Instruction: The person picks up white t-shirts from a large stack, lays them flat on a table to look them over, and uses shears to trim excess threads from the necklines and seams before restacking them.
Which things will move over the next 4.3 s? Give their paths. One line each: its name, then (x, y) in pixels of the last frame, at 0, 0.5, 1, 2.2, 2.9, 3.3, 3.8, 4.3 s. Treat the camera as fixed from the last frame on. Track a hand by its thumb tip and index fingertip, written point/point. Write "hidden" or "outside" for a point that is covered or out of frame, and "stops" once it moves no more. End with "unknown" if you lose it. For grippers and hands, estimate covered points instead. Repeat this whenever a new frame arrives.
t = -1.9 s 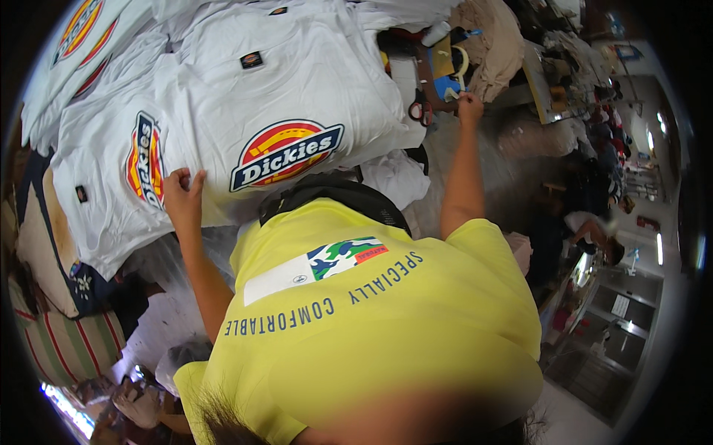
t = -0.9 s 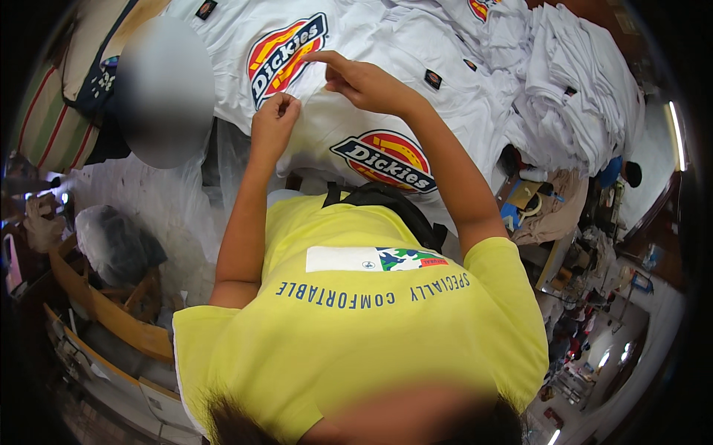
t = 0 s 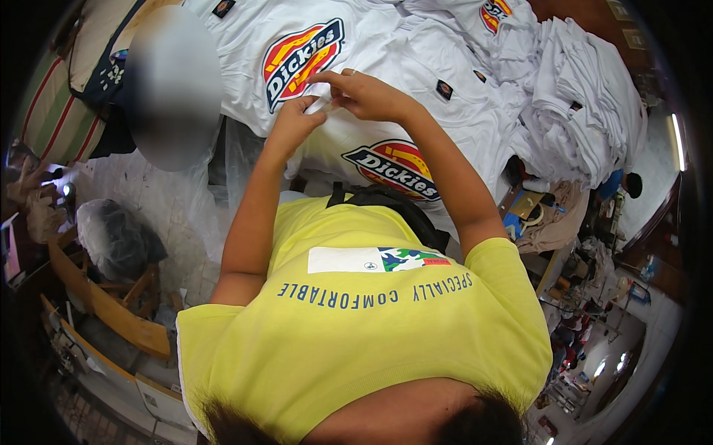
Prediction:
white Dickies t-shirt: (407, 136) (416, 129) (417, 132) (478, 166) (589, 186) (531, 193) (587, 288) (539, 348)
left hand: (325, 116)/(326, 105) (321, 115)/(322, 103) (307, 102)/(297, 104) outside unknown
right hand: (339, 102)/(311, 81) (324, 99)/(326, 61) (476, 190)/(481, 185) (564, 237)/(570, 227) (615, 274)/(619, 277) (599, 266)/(603, 262) (590, 267)/(609, 265) (559, 382)/(577, 381)

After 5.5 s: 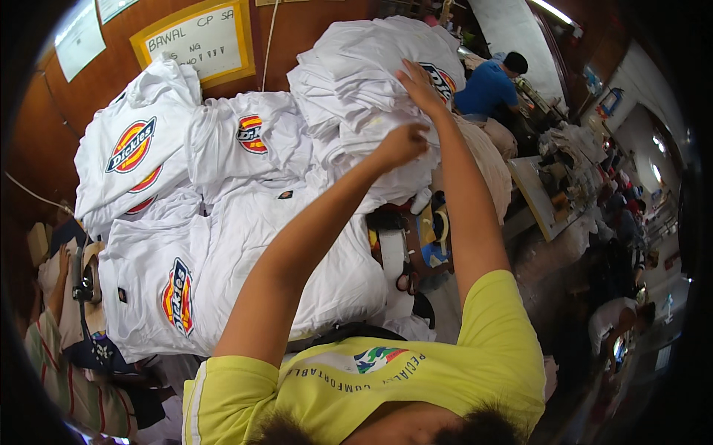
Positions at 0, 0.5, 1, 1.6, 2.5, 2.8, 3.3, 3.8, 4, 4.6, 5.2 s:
white Dickies t-shirt: (396, 72) (393, 102) (393, 102) hidden hidden hidden hidden hidden hidden hidden hidden
white Dickies t-shirt: (323, 267) (323, 267) (292, 268) (298, 281) (266, 329) (265, 256) (296, 261) (276, 276) (271, 274) (265, 277) (266, 249)
left hand: (426, 150)/(429, 132) (247, 280)/(245, 268) (200, 294)/(190, 283) (210, 281)/(203, 269) (93, 272)/(89, 255) (139, 217)/(132, 204) (214, 307)/(194, 299) (178, 336)/(180, 332) (173, 334)/(177, 330) (166, 332)/(166, 325) (234, 318)/(227, 301)
right hand: (396, 76)/(404, 62) (390, 207)/(390, 196) (381, 275)/(390, 269) (417, 282)/(429, 270) (472, 215)/(473, 194) (362, 177)/(372, 155) (381, 296)/(385, 293) (386, 299)/(386, 301) (388, 295)/(387, 300) (402, 271)/(399, 265) (344, 276)/(345, 256)

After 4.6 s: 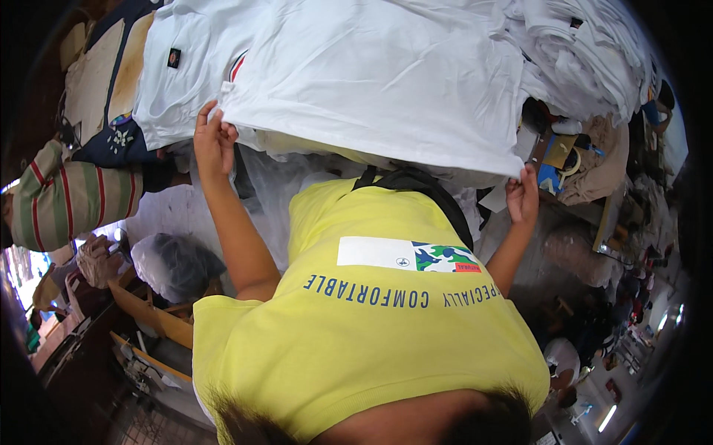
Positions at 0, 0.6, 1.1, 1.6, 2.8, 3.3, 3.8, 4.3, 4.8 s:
white Dickies t-shirt: (373, 83) (385, 54) (387, 55) (381, 52) (388, 27) (393, 51) (394, 57) (398, 59) (400, 59)
black-handled shears: (523, 174) (523, 174) (523, 174) (523, 174) (523, 174) (524, 168) (528, 185) (455, 163) (451, 162)
left hand: (218, 113)/(221, 103) (329, 115)/(332, 91) (263, 92)/(262, 79) (256, 96)/(251, 84) (444, 121)/(439, 131) (417, 130)/(413, 122) (419, 140)/(414, 124) (422, 141)/(419, 122) (424, 139)/(419, 116)
right hand: (526, 170)/(525, 162) (475, 134)/(487, 116) (480, 133)/(489, 118) (472, 102)/(473, 93) outside (511, 178)/(525, 175) (516, 190)/(530, 173) (441, 193)/(459, 161) (450, 188)/(455, 161)

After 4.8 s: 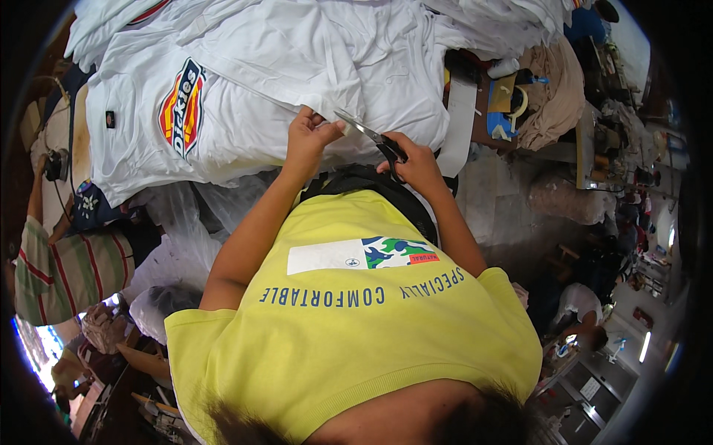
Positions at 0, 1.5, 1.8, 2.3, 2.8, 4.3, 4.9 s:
white Dickies t-shirt: (295, 56) (287, 47) (284, 46) (282, 42) (278, 40) (275, 32) (272, 28)
black-handled shears: (377, 138) (360, 121) (357, 117) (354, 112) (358, 116) (329, 92) (320, 87)
left hand: (341, 124)/(332, 104) (329, 112)/(315, 83) (330, 112)/(317, 83) (321, 104)/(308, 77) (317, 98)/(302, 71) (304, 90)/(288, 62) (294, 83)/(279, 56)
right hand: (388, 165)/(385, 136) (360, 159)/(373, 120) (356, 155)/(371, 117) (355, 153)/(369, 112) (359, 150)/(371, 116) (335, 133)/(351, 94) (326, 128)/(342, 89)

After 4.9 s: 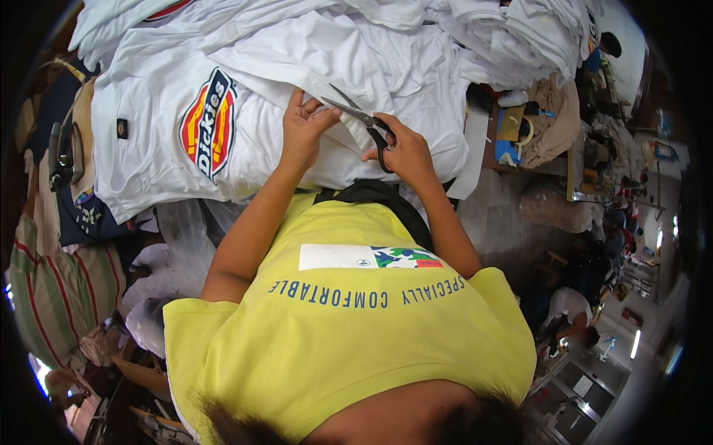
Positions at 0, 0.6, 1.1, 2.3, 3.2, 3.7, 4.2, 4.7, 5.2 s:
white Dickies t-shirt: (317, 50) (311, 47) (305, 44) (302, 35) (297, 29) (289, 28) (286, 28) stops
black-handled shears: (369, 120) (364, 114) (358, 110) (340, 97) (338, 94) (332, 89) (325, 82) (314, 75) (305, 68)
left hand: (338, 111)/(320, 80) (334, 107)/(314, 75) (326, 100)/(306, 70) (304, 88)/(284, 62) (290, 77)/(272, 56) (284, 72)/(263, 53) (278, 68)/(260, 49) (272, 65)/(256, 46) (267, 61)/(252, 43)
right hand: (364, 156)/(379, 119) (358, 153)/(374, 115) (352, 147)/(369, 109) (336, 134)/(353, 96) (333, 125)/(349, 95) (328, 119)/(344, 91) (322, 113)/(336, 83) (314, 106)/(327, 76) (318, 97)/(319, 70)

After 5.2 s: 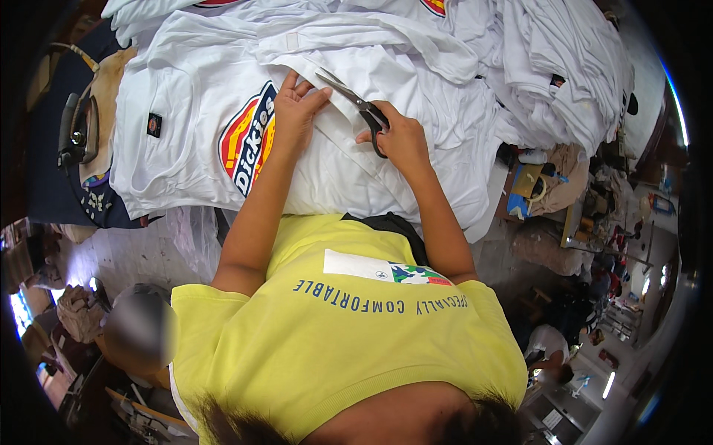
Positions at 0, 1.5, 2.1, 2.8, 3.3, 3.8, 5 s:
white Dickies t-shirt: (351, 53) (351, 50) (357, 47) (366, 50) stops
black-handled shears: (362, 105) (352, 90) (389, 127) (378, 110) (382, 122) (374, 108) (366, 97)
left hand: (328, 90)/(312, 64) (318, 78)/(303, 53) (338, 96)/(324, 61) (344, 100)/(332, 62) (341, 92)/(324, 56) (342, 96)/(327, 59) (335, 89)/(318, 56)
right hand: (369, 137)/(375, 110) (355, 123)/(368, 91) (383, 154)/(402, 118) (367, 157)/(390, 104) (371, 154)/(391, 117) (365, 148)/(386, 106) (357, 141)/(378, 97)

